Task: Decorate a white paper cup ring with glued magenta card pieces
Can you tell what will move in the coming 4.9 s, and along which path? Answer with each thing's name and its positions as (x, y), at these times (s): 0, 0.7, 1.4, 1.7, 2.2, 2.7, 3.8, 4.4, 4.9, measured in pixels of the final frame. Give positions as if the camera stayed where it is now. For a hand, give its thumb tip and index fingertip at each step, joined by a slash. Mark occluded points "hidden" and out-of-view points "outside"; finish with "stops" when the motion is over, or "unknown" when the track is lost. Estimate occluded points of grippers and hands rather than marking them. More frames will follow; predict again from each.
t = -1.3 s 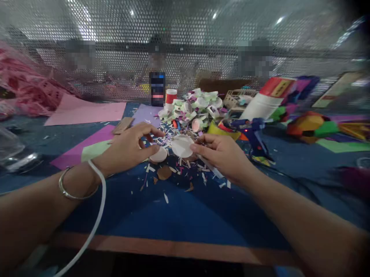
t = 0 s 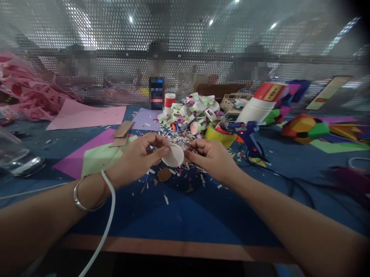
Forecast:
white paper cup base with folded flaps: (175, 154) (170, 152) (174, 156) (172, 156) (172, 156) (178, 153) (168, 142) stops
shallow white paper cup base: (173, 156) (169, 155) (173, 157) (171, 157) (172, 159) (177, 155) (166, 144) stops
small metal scissors: (191, 148) (189, 149) (193, 151) (192, 152) (192, 150) (196, 147) (182, 154) stops
left hand: (170, 148)/(169, 146) (169, 145)/(168, 139) (180, 172)/(178, 148) (177, 169)/(178, 145) (168, 167)/(175, 153) (177, 165)/(179, 157) (166, 154)/(165, 144) (163, 152)/(167, 143) (162, 153)/(168, 148)
right hand: (183, 153)/(188, 156) (179, 155)/(186, 158) (182, 153)/(189, 159) (181, 155)/(190, 162) (180, 161)/(183, 152) (182, 159)/(185, 151) (178, 156)/(189, 170) (179, 159)/(189, 172) (180, 159)/(192, 174)

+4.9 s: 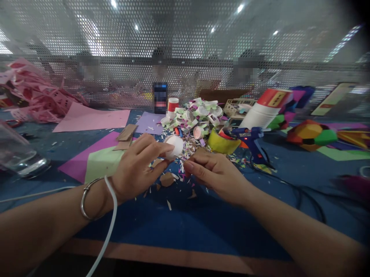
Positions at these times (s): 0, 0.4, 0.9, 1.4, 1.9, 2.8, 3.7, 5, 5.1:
white paper cup base with folded flaps: (175, 146) (174, 148) (171, 151) (170, 149) (167, 146) (174, 148) (170, 173) (176, 174) (174, 170)
shallow white paper cup base: (173, 148) (173, 150) (170, 153) (169, 150) (166, 147) (173, 149) (170, 175) (176, 175) (174, 171)
small metal scissors: (185, 159) (185, 160) (183, 161) (182, 160) (182, 156) (186, 156) (191, 162) (195, 156) (193, 154)
left hand: (166, 157)/(172, 152) (169, 159)/(170, 155) (170, 162)/(168, 158) (166, 157)/(167, 160) (164, 154)/(165, 150) (164, 154)/(171, 154) (177, 171)/(168, 176) (188, 164)/(183, 176) (186, 160)/(181, 170)
right hand: (184, 164)/(197, 180) (184, 165)/(198, 182) (181, 167)/(188, 178) (181, 164)/(193, 179) (183, 160)/(200, 177) (186, 156)/(194, 176) (179, 172)/(191, 172) (184, 165)/(191, 170) (188, 157)/(191, 166)

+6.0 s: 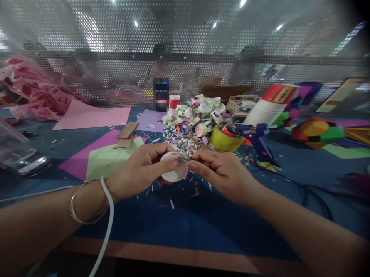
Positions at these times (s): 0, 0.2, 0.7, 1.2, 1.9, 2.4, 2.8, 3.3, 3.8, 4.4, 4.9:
white paper cup base with folded flaps: (173, 166) (174, 167) (176, 170) (175, 168) (175, 174) (174, 177) (173, 175) (176, 186) (174, 183) (179, 156) (171, 155)
shallow white paper cup base: (173, 168) (174, 169) (176, 171) (175, 170) (175, 175) (174, 179) (173, 176) (176, 187) (174, 185) (179, 157) (171, 156)
small metal scissors: (188, 159) (188, 160) (190, 161) (188, 160) (190, 162) (192, 164) (195, 156) (194, 162) (192, 165) (198, 150) (189, 153)
left hand: (183, 160)/(179, 164) (184, 162)/(180, 166) (186, 164)/(181, 168) (186, 163)/(181, 168) (186, 165)/(176, 175) (185, 170)/(179, 178) (185, 166)/(179, 176) (189, 176)/(184, 187) (186, 174)/(179, 183) (182, 158)/(174, 156) (176, 156)/(171, 157)
right hand: (188, 164)/(193, 173) (189, 166)/(195, 175) (190, 167)/(194, 174) (189, 165)/(192, 172) (191, 168)/(196, 175) (191, 170)/(194, 176) (191, 160)/(198, 168) (182, 169)/(188, 174) (183, 172)/(189, 175) (190, 152)/(189, 156) (189, 157)/(189, 161)

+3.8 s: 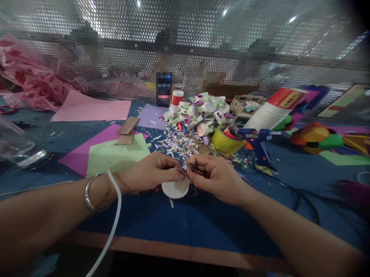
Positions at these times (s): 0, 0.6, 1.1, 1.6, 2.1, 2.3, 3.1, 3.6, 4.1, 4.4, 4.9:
white paper cup base with folded flaps: (175, 185) (181, 158) (173, 157) (175, 167) (175, 167) (175, 169) (181, 174) (185, 169) (184, 164) (184, 164) (187, 172)
shallow white paper cup base: (175, 187) (181, 159) (173, 158) (176, 169) (175, 169) (175, 170) (181, 175) (185, 170) (184, 165) (183, 165) (186, 173)
small metal scissors: (194, 168) (200, 153) (191, 156) (189, 164) (190, 164) (191, 167) (194, 166) (201, 152) (199, 157) (202, 160) (204, 162)
left hand: (188, 177)/(180, 185) (185, 161)/(176, 158) (178, 158)/(173, 159) (181, 166)/(178, 167) (181, 168)/(178, 169) (180, 169)/(177, 170) (188, 169)/(182, 175) (190, 168)/(184, 167) (189, 167)/(178, 161) (186, 158)/(183, 158) (185, 166)/(180, 164)
right hand: (185, 174)/(190, 178) (193, 155)/(191, 159) (191, 160)/(191, 163) (189, 168)/(192, 172) (190, 170)/(191, 174) (190, 171)/(193, 177) (193, 171)/(196, 179) (201, 155)/(202, 167) (190, 165)/(195, 168) (189, 166)/(194, 167) (192, 171)/(196, 170)

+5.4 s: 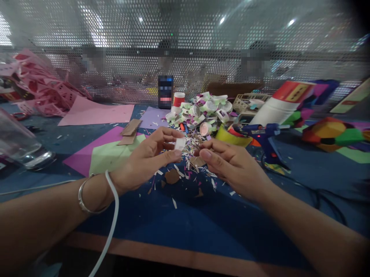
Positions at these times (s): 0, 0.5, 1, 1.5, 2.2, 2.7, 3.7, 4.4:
white paper cup base with folded flaps: (180, 145) (179, 147) (179, 148) (179, 147) (177, 150) (177, 152) (178, 155) (180, 159)
shallow white paper cup base: (179, 145) (178, 147) (178, 149) (177, 148) (175, 152) (175, 154) (177, 156) (177, 160)
small metal scissors: (202, 148) (194, 156) (194, 157) (194, 156) (191, 158) (192, 158) (196, 152) (200, 157)
left hand: (183, 151)/(183, 137) (183, 157)/(185, 137) (184, 158)/(188, 139) (182, 158)/(188, 139) (183, 163)/(180, 144) (190, 165)/(177, 148) (189, 165)/(177, 148) (191, 172)/(178, 152)
right hand: (200, 151)/(199, 158) (194, 159)/(201, 172) (193, 161)/(204, 176) (193, 160)/(203, 177) (191, 162)/(200, 175) (191, 161)/(198, 176) (192, 155)/(199, 163) (189, 161)/(195, 167)

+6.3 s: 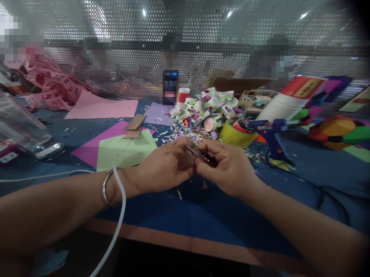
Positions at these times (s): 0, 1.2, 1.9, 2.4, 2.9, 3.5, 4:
white paper cup base with folded flaps: hidden (183, 145) (198, 148) (199, 148) (200, 147) (198, 151) (198, 150)
shallow white paper cup base: hidden (174, 176) (174, 176) (181, 156) (193, 148) (196, 153) (197, 152)
small metal scissors: (201, 155) (206, 140) (214, 136) (214, 136) (218, 135) (217, 143) (218, 144)
left hand: (193, 166)/(191, 169) (198, 149)/(188, 145) (186, 173)/(180, 155) (189, 164)/(182, 148) (191, 140)/(193, 143) (191, 146)/(203, 145) (195, 150)/(201, 141)
right hand: (197, 162)/(200, 165) (196, 147)/(196, 150) (202, 145)/(204, 142) (204, 145)/(205, 142) (206, 143)/(207, 140) (203, 146)/(203, 143) (202, 145)/(201, 142)

